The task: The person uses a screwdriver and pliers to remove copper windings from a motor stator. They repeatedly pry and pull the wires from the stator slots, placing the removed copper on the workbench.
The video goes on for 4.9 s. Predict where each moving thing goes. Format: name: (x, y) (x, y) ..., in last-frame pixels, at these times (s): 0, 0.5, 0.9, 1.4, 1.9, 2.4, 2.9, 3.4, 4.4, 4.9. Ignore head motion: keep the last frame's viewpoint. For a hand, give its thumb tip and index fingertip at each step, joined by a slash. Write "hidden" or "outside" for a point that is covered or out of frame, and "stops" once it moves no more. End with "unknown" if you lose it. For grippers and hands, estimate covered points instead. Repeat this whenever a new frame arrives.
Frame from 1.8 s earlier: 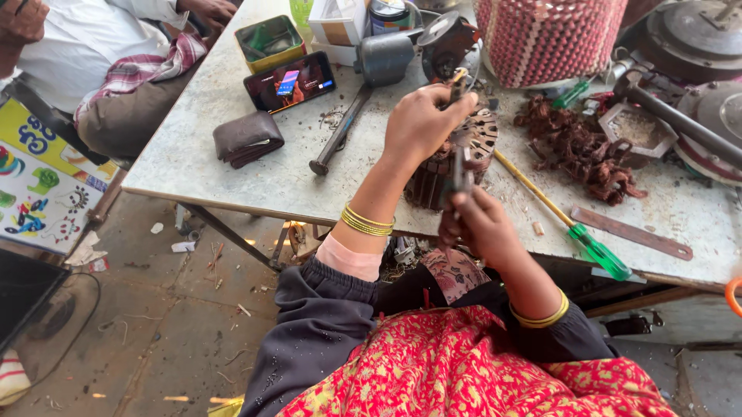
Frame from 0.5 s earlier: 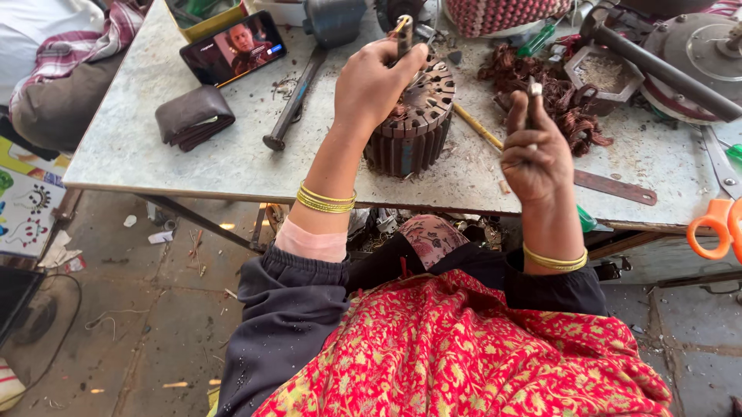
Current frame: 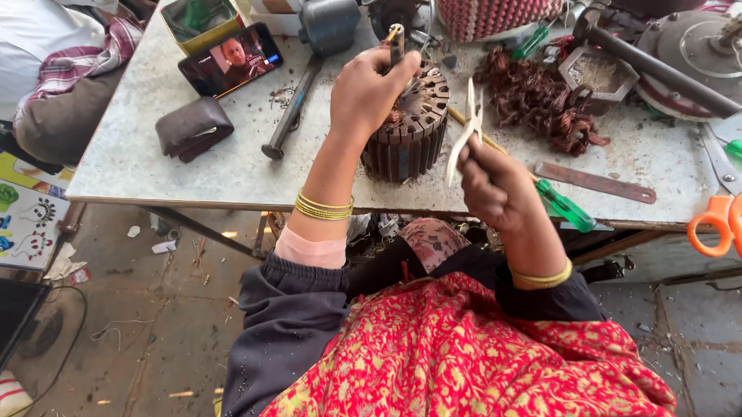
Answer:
metal pliers with pale handles: (470, 130) (477, 114) (449, 123) (447, 118) (452, 123) (432, 135) (443, 128) (478, 104) (527, 100) (493, 137)
left hand: (416, 49)/(408, 69) (422, 43)/(413, 65) (424, 45)/(412, 65) (446, 81)/(418, 60) (447, 94)/(419, 61) (422, 43)/(403, 79) (418, 42)/(415, 66) (417, 37)/(397, 79) (418, 42)/(414, 67) (412, 39)/(413, 60)
right hand: (480, 135)/(470, 149) (487, 134)/(488, 119) (452, 148)/(455, 124) (445, 139)/(448, 133) (448, 159)/(461, 109) (444, 169)/(456, 131) (454, 171)/(459, 147) (489, 133)/(465, 136) (527, 120)/(501, 104) (489, 169)/(483, 136)

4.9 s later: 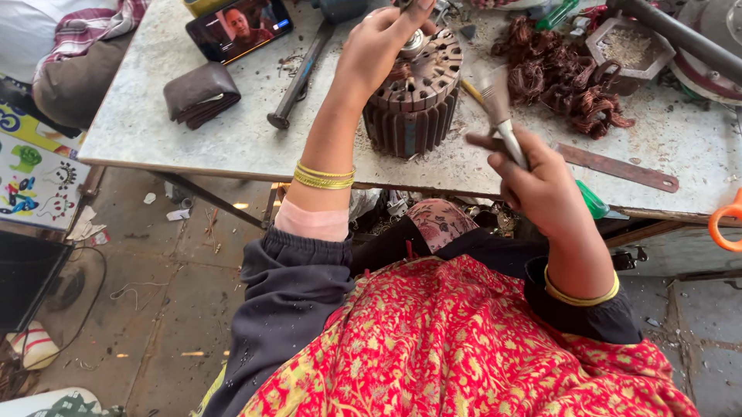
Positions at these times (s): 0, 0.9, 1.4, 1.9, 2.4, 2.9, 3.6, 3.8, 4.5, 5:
metal pliers with pale handles: (502, 119) (466, 110) (462, 112) (465, 113) (453, 113) (460, 111) (467, 104) (457, 108) (463, 116) (460, 123)
left hand: (420, 10)/(423, 35) (445, 25)/(383, 40) (461, 70)/(453, 21) (450, 95)/(453, 32) (454, 58)/(449, 34) (425, 19)/(445, 32) (430, 16)/(444, 41) (429, 19)/(443, 43) (430, 20)/(443, 44) (437, 29)/(445, 50)
right hand: (496, 153)/(492, 118) (488, 153)/(489, 93) (467, 147)/(478, 92) (463, 157)/(464, 85) (460, 150)/(469, 99) (476, 153)/(492, 133) (471, 143)/(480, 130) (465, 141)/(493, 131) (477, 150)/(473, 151) (477, 163)/(465, 157)

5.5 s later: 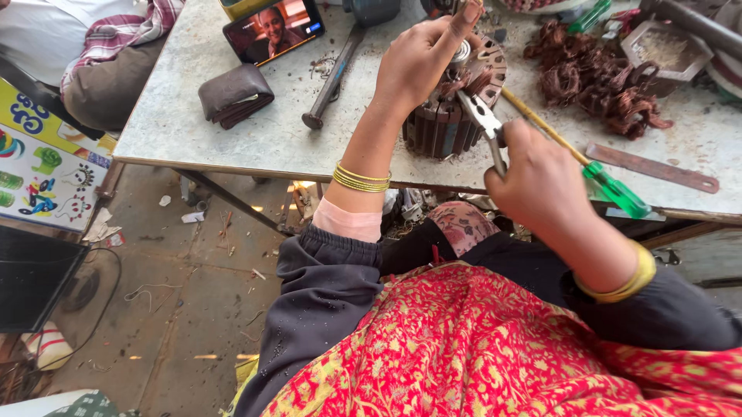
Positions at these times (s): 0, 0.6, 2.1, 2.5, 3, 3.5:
metal pliers with pale handles: (488, 125) (496, 124) (609, 99) (667, 84) outside (737, 163)
small tuft of copper wire: (460, 85) (469, 77) hidden (511, 111) stops
left hand: (467, 22)/(473, 50) (474, 21)/(476, 50) (467, 19)/(468, 55) (464, 17)/(462, 51) (377, 60)/(386, 13) (412, 116)/(389, 61)
right hand: (498, 169)/(513, 145) (505, 174)/(506, 153) (623, 111)/(625, 98) (696, 96)/(694, 93) outside (518, 113)/(523, 87)

